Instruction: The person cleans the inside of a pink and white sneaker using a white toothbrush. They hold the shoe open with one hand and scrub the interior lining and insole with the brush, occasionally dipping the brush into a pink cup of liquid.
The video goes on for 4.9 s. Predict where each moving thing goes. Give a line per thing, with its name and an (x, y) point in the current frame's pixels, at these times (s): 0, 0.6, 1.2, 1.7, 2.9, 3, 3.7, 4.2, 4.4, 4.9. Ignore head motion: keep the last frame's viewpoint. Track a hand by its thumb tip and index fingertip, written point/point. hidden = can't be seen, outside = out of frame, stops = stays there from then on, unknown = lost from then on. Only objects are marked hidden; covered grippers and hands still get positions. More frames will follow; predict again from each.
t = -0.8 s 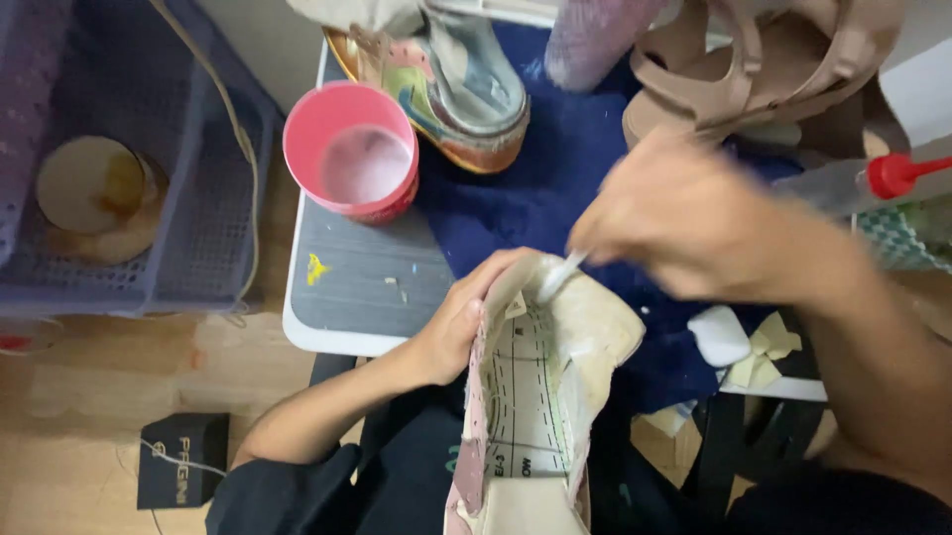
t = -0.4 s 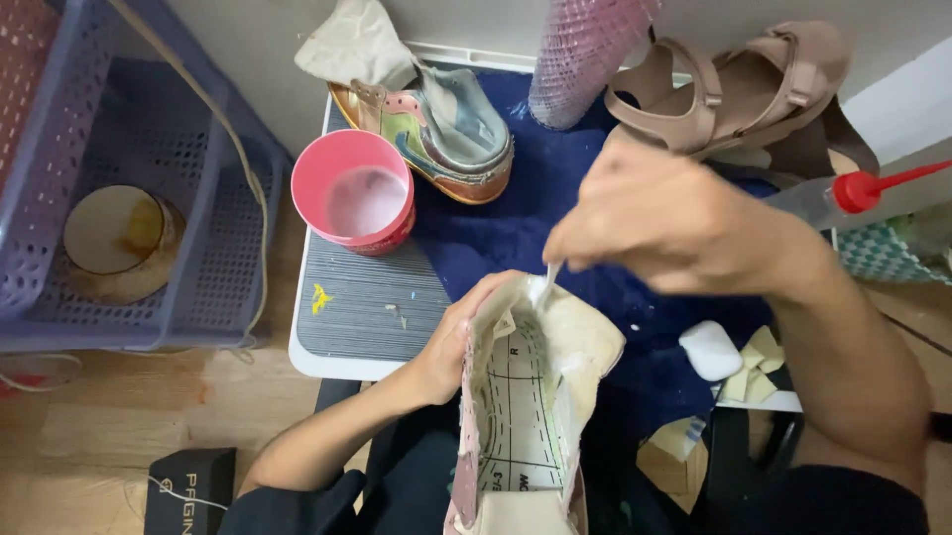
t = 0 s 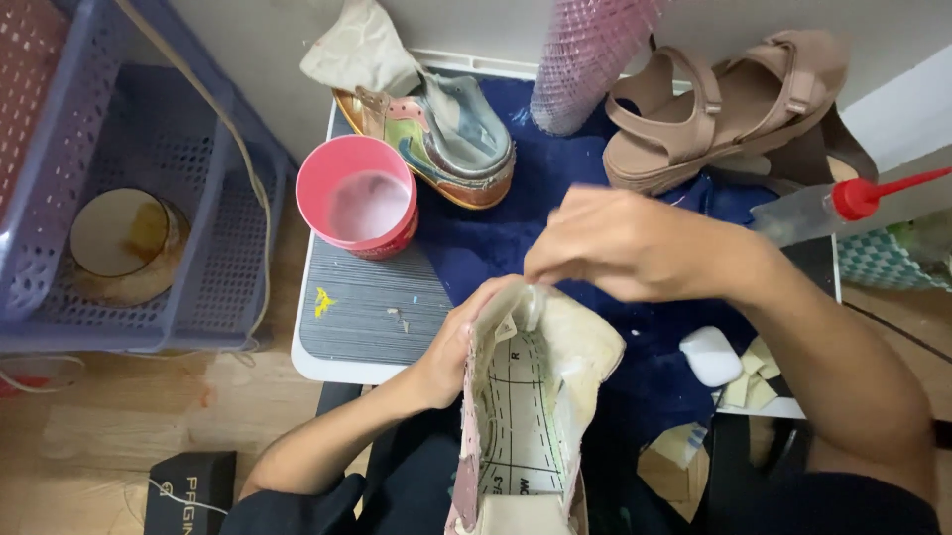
white toothbrush: (537, 294) (369, 195) (312, 145) (542, 135) (509, 356) (506, 364) (495, 405) (487, 397) hidden hidden
right hand: (555, 271)/(533, 285) (344, 187)/(349, 188) (318, 170)/(330, 170) (643, 142)/(620, 142) (544, 375)/(519, 374) (532, 384)/(518, 385) (506, 444)/(505, 426) (495, 433)/(497, 413) (495, 402)/(497, 392) (497, 385)/(502, 381)

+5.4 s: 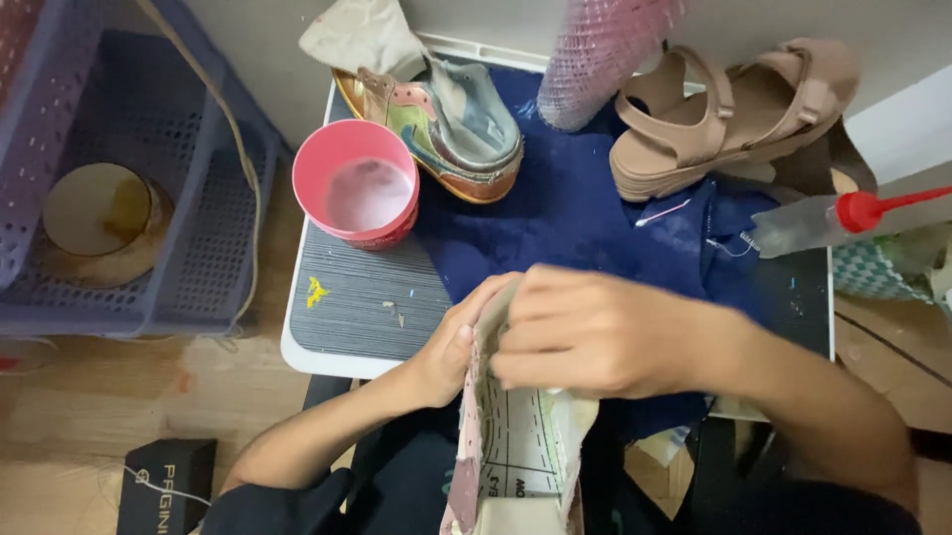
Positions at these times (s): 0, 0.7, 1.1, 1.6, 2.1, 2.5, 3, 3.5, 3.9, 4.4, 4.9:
white toothbrush: hidden (561, 314) (533, 289) (533, 335) (496, 415) (499, 385) (490, 424) (501, 418) (498, 414) (561, 394) (631, 305)
right hand: (524, 371)/(517, 372) (545, 326)/(523, 323) (556, 310)/(529, 316) (528, 371)/(519, 365) (515, 459)/(515, 435) (508, 427)/(517, 417) (504, 460)/(512, 454) (517, 461)/(520, 454) (516, 450)/(509, 436) (589, 433)/(571, 415) (668, 322)/(656, 313)

